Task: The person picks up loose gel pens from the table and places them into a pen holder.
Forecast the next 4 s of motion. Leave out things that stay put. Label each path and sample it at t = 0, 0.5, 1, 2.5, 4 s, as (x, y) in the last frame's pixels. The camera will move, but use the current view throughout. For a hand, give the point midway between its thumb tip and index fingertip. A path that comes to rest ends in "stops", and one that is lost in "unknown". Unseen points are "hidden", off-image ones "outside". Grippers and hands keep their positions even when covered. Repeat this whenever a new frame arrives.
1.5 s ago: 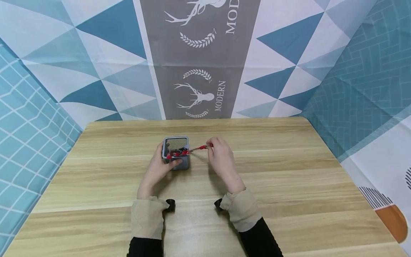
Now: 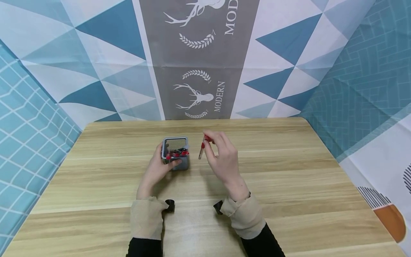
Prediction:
red gel pen: (203, 146) (202, 141) (195, 143) (171, 155) (169, 156)
right hand: (201, 136) (202, 138) (194, 144) (172, 157) (166, 157)

